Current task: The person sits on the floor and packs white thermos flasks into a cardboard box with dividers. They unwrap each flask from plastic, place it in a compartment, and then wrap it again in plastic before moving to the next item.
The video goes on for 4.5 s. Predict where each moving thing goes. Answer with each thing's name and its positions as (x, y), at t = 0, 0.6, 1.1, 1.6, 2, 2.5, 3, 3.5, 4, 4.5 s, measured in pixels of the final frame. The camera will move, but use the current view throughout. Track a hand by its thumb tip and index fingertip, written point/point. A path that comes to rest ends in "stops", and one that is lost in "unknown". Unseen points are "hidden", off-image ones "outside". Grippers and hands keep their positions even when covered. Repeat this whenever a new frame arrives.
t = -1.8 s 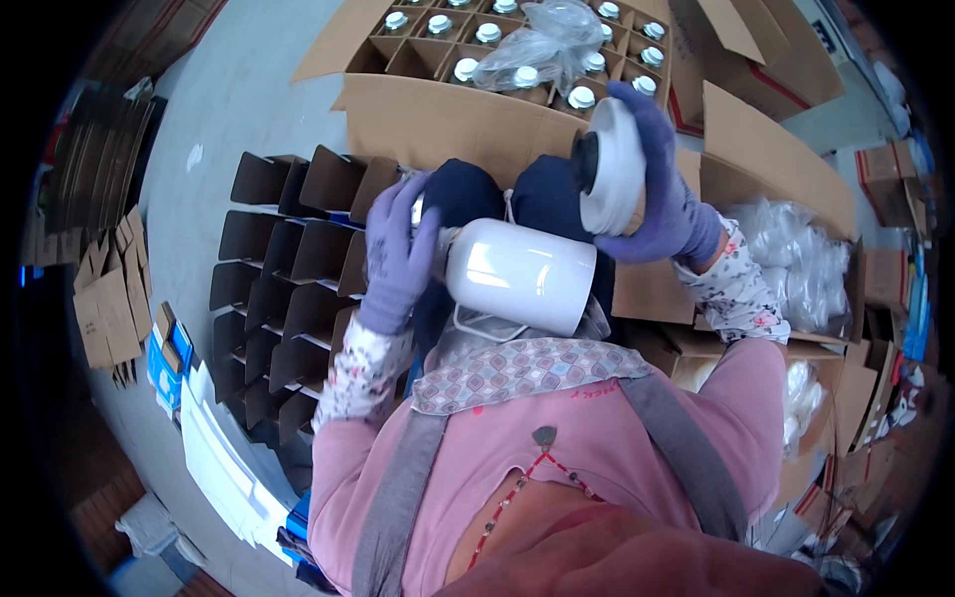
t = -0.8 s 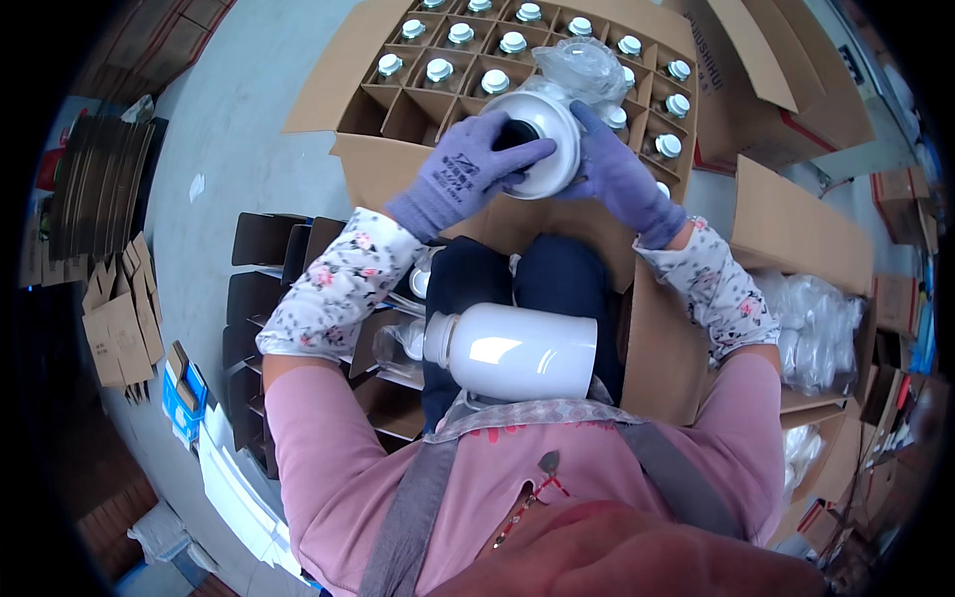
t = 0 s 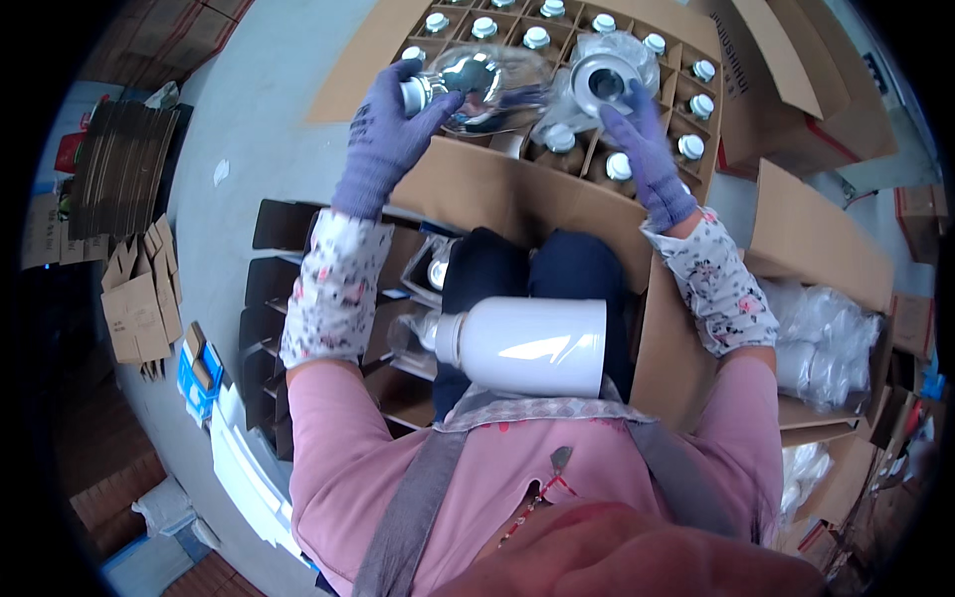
white thermos flask with handle: (525, 346) (541, 327) (575, 357) (613, 409) (567, 407) (577, 355) (557, 369) (557, 369) (558, 367) (557, 377)
white round base cap with black center: (604, 85) hidden hidden (594, 86) (594, 86) (609, 86) (601, 199) (652, 298) (625, 389) (603, 388)
silver glass flask liner: (483, 88) (667, 367) hidden hidden hidden hidden hidden hidden hidden hidden
left hand: (458, 105)/(421, 69) (476, 401)/(494, 394) (530, 364)/(539, 348) (552, 388)/(558, 389) (521, 376)/(534, 374) (531, 386)/(556, 344) (577, 171)/(594, 174) (617, 326)/(651, 303) (529, 369)/(534, 340) (514, 369)/(519, 345)
right hand: (615, 104)/(621, 79) (703, 368)/(734, 322) (617, 391)/(614, 333) (616, 417)/(605, 383) (587, 417)/(572, 394) (644, 91)/(664, 81) (606, 237)/(641, 207) (651, 328)/(630, 216) (602, 435)/(641, 336) (624, 416)/(614, 355)

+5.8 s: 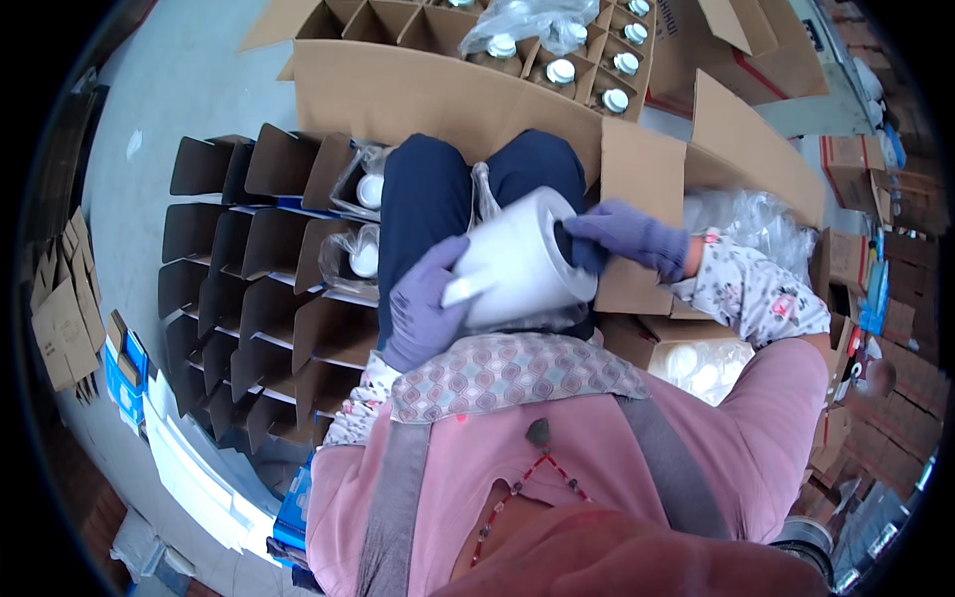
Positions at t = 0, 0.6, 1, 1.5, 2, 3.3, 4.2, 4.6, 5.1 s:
white thermos flask with handle: (507, 269) (488, 247) (514, 213) (541, 180) (540, 183) (387, 128) (492, 205) stops
white round base cap with black center: (564, 243) (527, 220) (558, 207) (583, 206) (495, 135) stops
clear plastic bag: (530, 22) (530, 22) (530, 22) (538, 13) outside (343, 229) (352, 26) (392, 6) (448, 52)
white cup lid: hidden hidden hidden hidden outside (500, 164) (491, 295) stops
left hand: (473, 284)/(459, 274) (440, 241)/(441, 224) (485, 256)/(475, 226) (505, 192)/(491, 185) outside (411, 202)/(400, 168) (341, 71)/(321, 22) (321, 13)/(292, 6) (400, 99)/(397, 72)
right hand: (570, 243)/(564, 221) (540, 228)/(534, 203) (547, 76)/(549, 79) outside outside (543, 182)/(498, 161) (523, 81)/(519, 41) outside/(468, 2) (504, 62)/(492, 49)

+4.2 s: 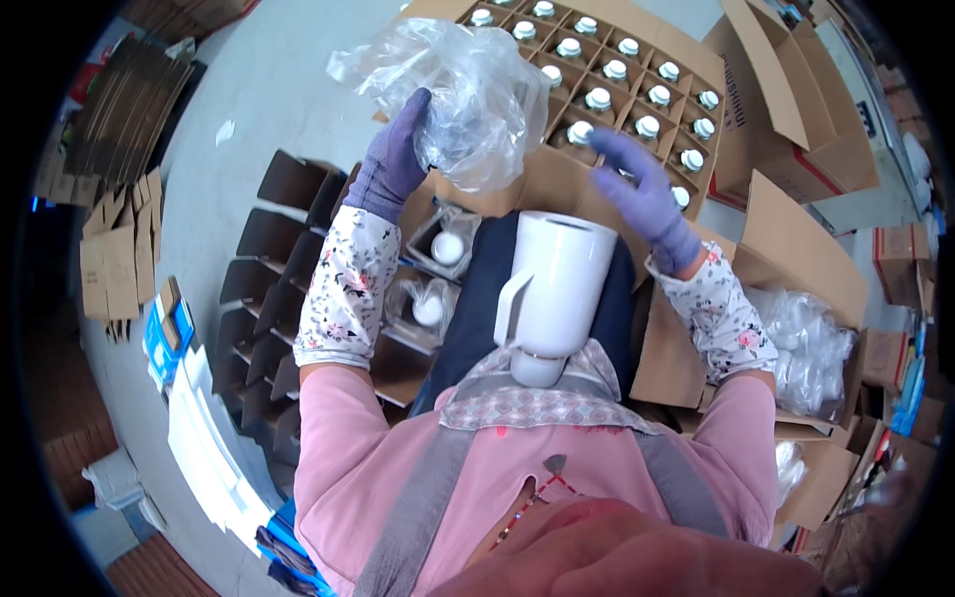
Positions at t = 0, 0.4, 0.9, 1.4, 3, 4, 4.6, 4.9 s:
white thermos flask with handle: (557, 287) (557, 287) (557, 287) (552, 288) (414, 356) (405, 363) stops
clear plastic bag: (455, 97) (488, 82) (534, 137) (593, 199) (411, 353) (401, 358) stops
white cup lid: (537, 366) (537, 366) (537, 366) (536, 366) (383, 348) (404, 361) stops
white thermos flask with orange label: hidden hidden hidden hidden hidden hidden (780, 384) (758, 368)
clear plastic bag: hidden hidden hidden hidden hidden hidden (785, 383) (766, 367)
left hand: (442, 139)/(430, 90) (428, 75)/(402, 60) (488, 174)/(489, 147) (493, 249)/(497, 220) (413, 395)/(406, 393) (411, 391)/(397, 386) (531, 286)/(538, 258) (612, 310)/(634, 300)
right hand: (595, 181)/(596, 141) (566, 86)/(557, 90) (582, 155)/(574, 139) (567, 327)/(596, 270) (439, 378)/(426, 367) (422, 356)/(416, 335) (674, 350)/(713, 317) (774, 341)/(780, 338)

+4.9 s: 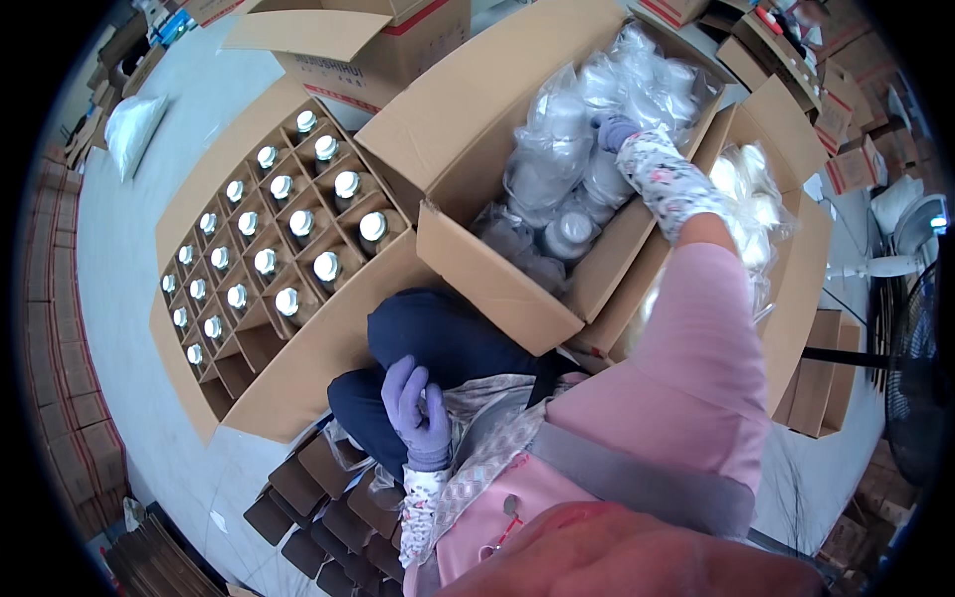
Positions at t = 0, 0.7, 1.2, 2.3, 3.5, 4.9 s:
white thermos flask with orange label: (609, 172) (523, 234) (391, 446) (382, 426) (454, 412) (454, 412)
clear plastic bag: (612, 161) (484, 198) (203, 352) (268, 210) stops
white cup lid: hidden (462, 207) (320, 419) (262, 201) (271, 197) (271, 197)
white round base cap with black center: hidden hidden hidden hidden (341, 448) (245, 232)
silver glass flask liner: (291, 304) (291, 304) (291, 304) (291, 304) (291, 304) (311, 294)
left hand: (429, 390)/(422, 371) (437, 330)/(388, 246) (276, 428)/(296, 373) (297, 417)/(292, 396) (333, 483)/(329, 447) (312, 293)/(292, 274)
right hand: (590, 135)/(592, 123) (594, 200)/(552, 154) (193, 273)/(191, 268) (286, 209)/(272, 184) (410, 478)/(273, 452) (248, 209)/(252, 185)

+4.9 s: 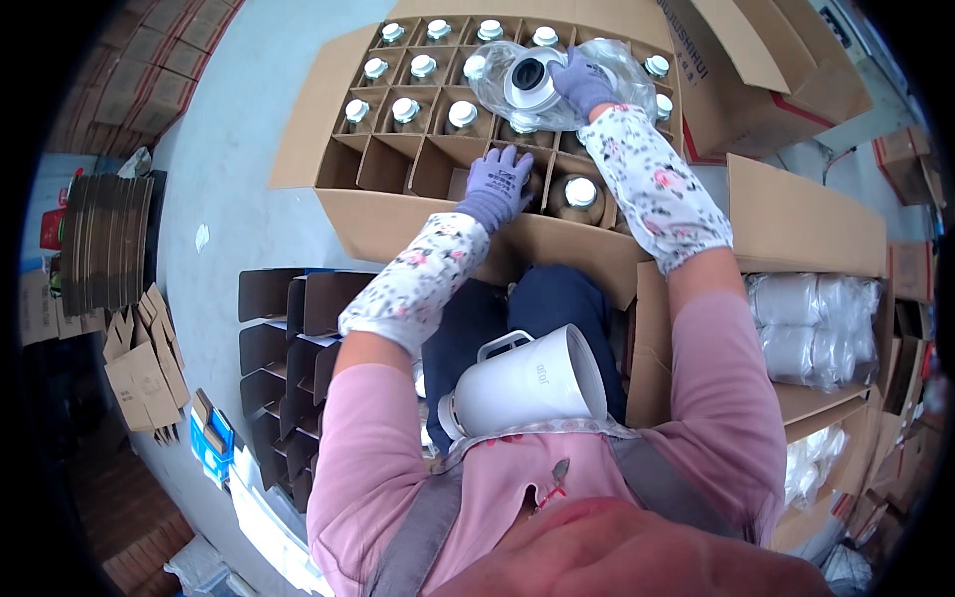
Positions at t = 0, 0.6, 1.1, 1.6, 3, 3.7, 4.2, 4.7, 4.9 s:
white thermos flask with orange label: (527, 388) (527, 388) (546, 411) (593, 416) (534, 384) (534, 384) (546, 385) (545, 400) (554, 375)
white round base cap with black center: (533, 79) hidden hidden (438, 258) (510, 58) (570, 430) (611, 472) (502, 565) (544, 450)
silver glass flask liner: (521, 184) (610, 249) hidden hidden hidden hidden hidden hidden hidden
left hand: (529, 188)/(529, 155) (544, 315)/(513, 245) (488, 454)/(501, 408) (525, 456)/(528, 423) (494, 327)/(460, 267) (504, 364)/(533, 321) (523, 477)/(514, 454) (493, 441)/(491, 435) (488, 428)/(490, 404)
right hand: (550, 65)/(567, 51) (694, 225)/(655, 201) (620, 429)/(623, 378) (588, 426)/(574, 400) (508, 73)/(526, 21) (553, 484)/(582, 384) (619, 435)/(635, 316) (586, 496)/(539, 441) (598, 453)/(576, 394)

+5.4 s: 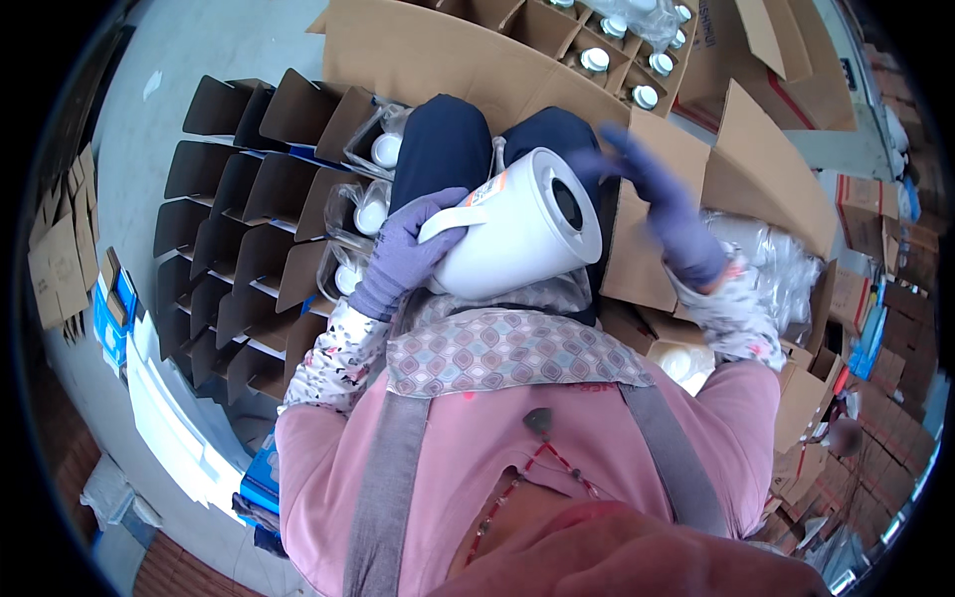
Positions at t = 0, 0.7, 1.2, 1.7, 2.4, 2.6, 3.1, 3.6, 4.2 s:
white thermos flask with orange label: (507, 231) (509, 238) (503, 234) (491, 212) (428, 63) (426, 12) (407, 10) (498, 149) (517, 149)
clear plastic bag: (639, 19) (639, 19) (639, 19) (639, 19) (639, 19) (639, 19) (639, 19) outside outside
white cup lid: outside outside outside outside outside outside (512, 29) (508, 227) (515, 235)
white round base cap with black center: (566, 204) (570, 219) (558, 200) (538, 150) outside outside (472, 38) (503, 81) (524, 86)
left hand: (464, 233)/(464, 216) (473, 272)/(465, 259) (451, 236)/(454, 224) (434, 201)/(444, 186) (398, 86)/(392, 78) (439, 54)/(399, 24) (443, 63)/(402, 38) (455, 179)/(450, 159) (525, 35)/outside
right hand: (627, 222)/(591, 154) (566, 217)/(576, 219) (564, 225)/(567, 196) (540, 179)/(544, 162) outside outside (590, 63)/(550, 65) outside (594, 106)/(591, 89)

